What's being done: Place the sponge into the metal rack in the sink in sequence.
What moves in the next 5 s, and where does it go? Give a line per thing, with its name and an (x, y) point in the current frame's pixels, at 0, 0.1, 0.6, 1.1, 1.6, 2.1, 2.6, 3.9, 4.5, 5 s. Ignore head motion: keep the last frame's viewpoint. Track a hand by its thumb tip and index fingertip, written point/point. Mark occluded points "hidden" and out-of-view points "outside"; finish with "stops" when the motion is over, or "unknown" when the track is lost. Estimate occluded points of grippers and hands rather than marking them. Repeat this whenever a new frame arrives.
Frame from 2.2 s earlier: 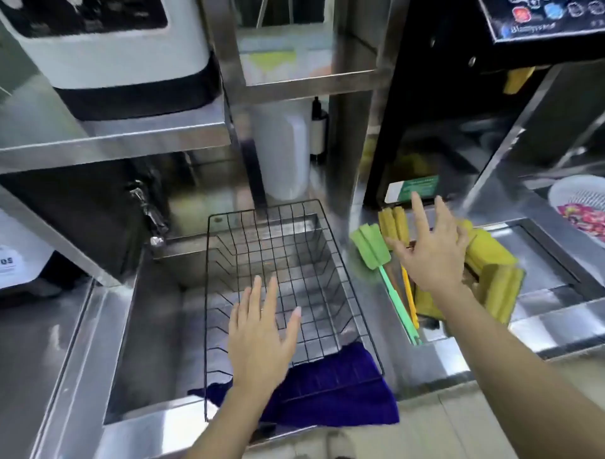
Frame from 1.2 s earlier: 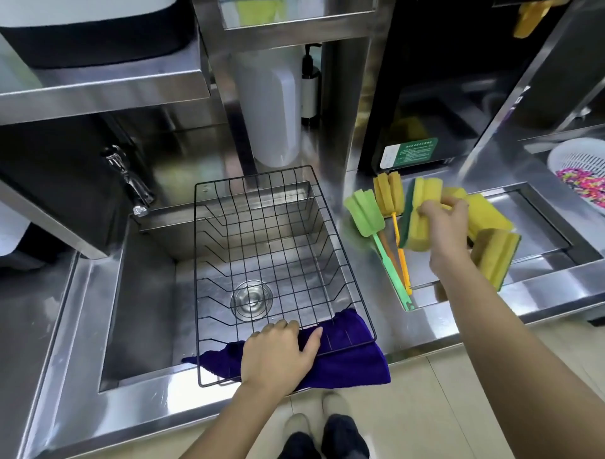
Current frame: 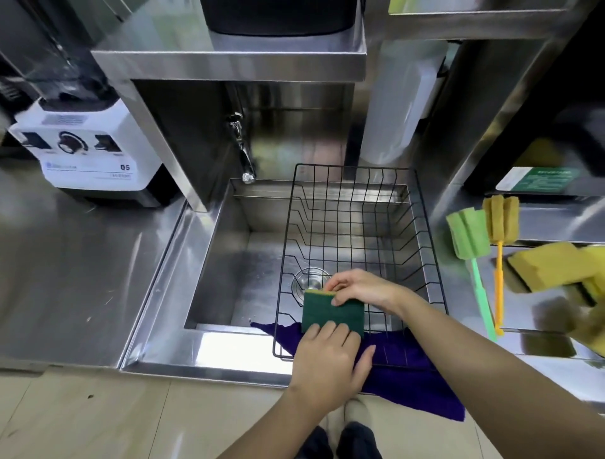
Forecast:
yellow and green sponge: (592, 329) (592, 329) (592, 329) (592, 329) outside (387, 216) (325, 266) (327, 274) stops
yellow and green sponge: (550, 266) (550, 266) (550, 266) (550, 266) (550, 266) (550, 266) (550, 266) (550, 266) (580, 242) (398, 190)
left hand: (367, 340)/(347, 349) (367, 340)/(347, 349) (425, 359)/(390, 357) (476, 363)/(435, 336) (464, 361)/(428, 336) (403, 354)/(376, 346) (392, 350)/(365, 336) (467, 361)/(429, 339) (475, 364)/(432, 337) (429, 350)/(398, 336)
right hand: (331, 303)/(320, 295) (327, 301)/(316, 293) (362, 271)/(357, 261) outside (583, 291)/outside (378, 244)/(408, 228) (330, 291)/(342, 268) (548, 254)/(559, 291) (542, 242)/(585, 256) (397, 213)/(416, 187)

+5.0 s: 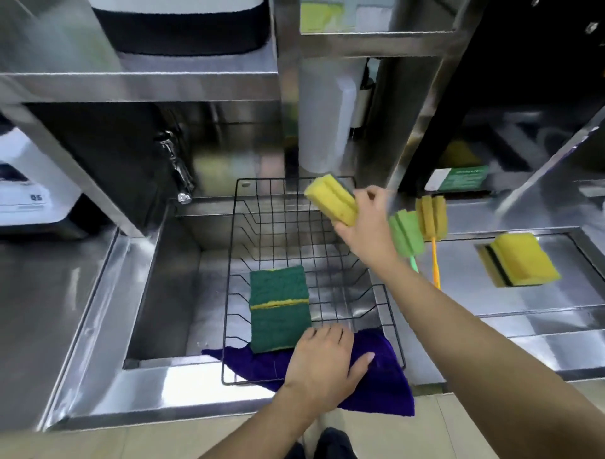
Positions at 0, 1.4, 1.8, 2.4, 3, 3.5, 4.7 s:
yellow and green sponge: (332, 200) (272, 253) (278, 251) stops
yellow and green sponge: (523, 258) (523, 258) (523, 258) (505, 258) (436, 180) (313, 200) (287, 211)
left hand: (375, 352)/(348, 342) (375, 364)/(348, 350) (415, 353)/(385, 337) (414, 350)/(386, 343) (419, 361)/(385, 332) (361, 359)/(333, 352) (346, 352)/(324, 347)
right hand: (336, 222)/(351, 195) (295, 257)/(297, 246) (434, 222)/(434, 217) (500, 274)/(530, 266) (445, 193)/(452, 187) (334, 186)/(324, 199) (292, 200)/(309, 199)

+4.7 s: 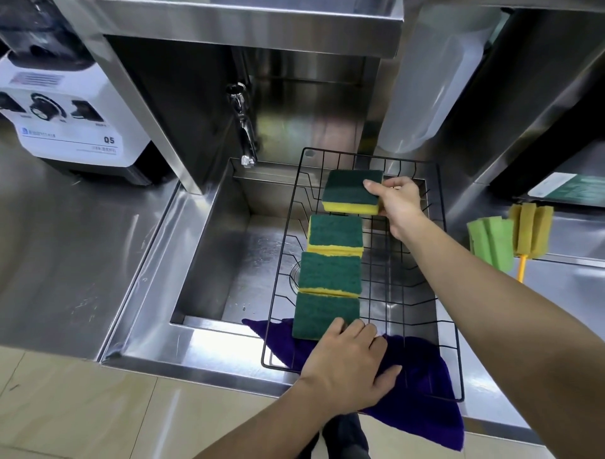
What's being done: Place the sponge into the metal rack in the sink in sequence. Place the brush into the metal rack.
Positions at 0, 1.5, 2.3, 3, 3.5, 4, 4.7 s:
yellow and green sponge: (353, 192) (341, 202) stops
green sponge brush: (505, 285) (505, 285) (538, 233) (379, 268) stops
orange-handled yellow sponge brush: (522, 268) (522, 268) (522, 268) (522, 268) (522, 268) (524, 279) (506, 225)
left hand: (397, 365)/(370, 350) (443, 378)/(404, 362) (447, 383)/(411, 357) (427, 377)/(397, 373) (454, 389)/(417, 358) (476, 401)/(434, 354) (477, 401)/(427, 360)
right hand: (362, 181)/(382, 183) (479, 206)/(490, 195) (527, 190)/(556, 186) (368, 241)/(387, 240) (406, 232)/(413, 222) (512, 280)/(535, 292) (487, 253)/(496, 258)

